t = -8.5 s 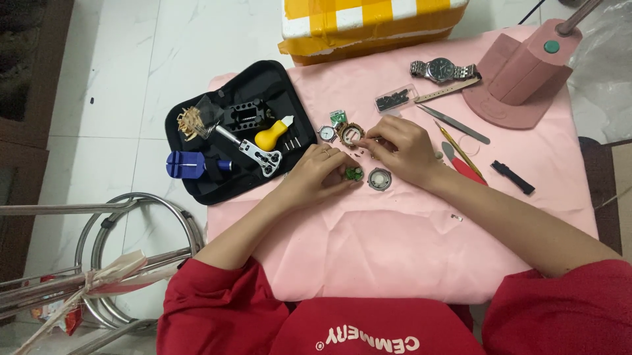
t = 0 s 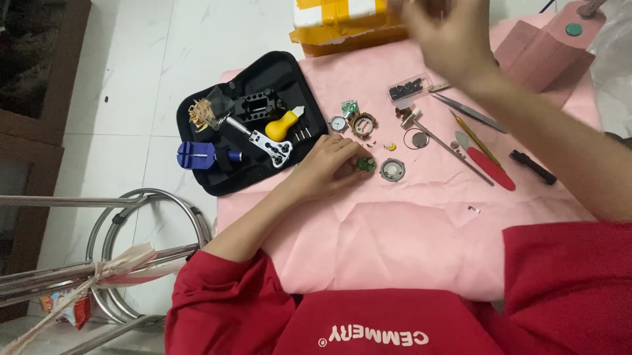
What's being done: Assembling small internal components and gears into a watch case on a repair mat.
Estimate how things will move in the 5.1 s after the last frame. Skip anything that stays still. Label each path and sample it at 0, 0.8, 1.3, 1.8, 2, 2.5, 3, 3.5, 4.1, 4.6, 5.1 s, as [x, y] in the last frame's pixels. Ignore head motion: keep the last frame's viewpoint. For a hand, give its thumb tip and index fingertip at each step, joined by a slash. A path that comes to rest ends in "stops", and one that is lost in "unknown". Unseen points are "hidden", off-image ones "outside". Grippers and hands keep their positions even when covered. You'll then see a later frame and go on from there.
small metal precision screwdriver: hidden [409, 156] [406, 156] [404, 159] [404, 159] [404, 159] [404, 159] [393, 162] stops
right hand: outside/[407, 3] [399, 157]/[398, 162] [398, 157]/[397, 165] [397, 159]/[396, 167] [395, 160]/[396, 166] [396, 160]/[396, 166] [397, 160]/[397, 166] [383, 165]/[382, 166] stops

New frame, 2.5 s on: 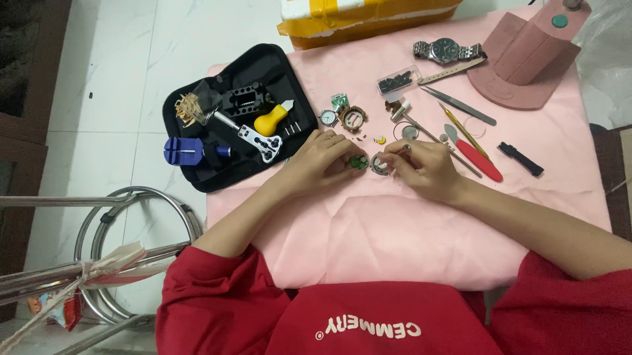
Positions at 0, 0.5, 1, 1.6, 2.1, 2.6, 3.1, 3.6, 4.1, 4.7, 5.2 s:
small metal precision screwdriver: [394, 153] [394, 153] [383, 156] [382, 155] [382, 155] [382, 155] [383, 156] [380, 158] [376, 159] stops
right hand: [386, 154]/[386, 160] [387, 154]/[387, 160] [373, 159]/[372, 160] [372, 160]/[371, 161] [373, 159]/[372, 161] [372, 160]/[372, 161] [372, 161]/[370, 160] [369, 161]/[369, 161] [361, 163]/[367, 163] stops

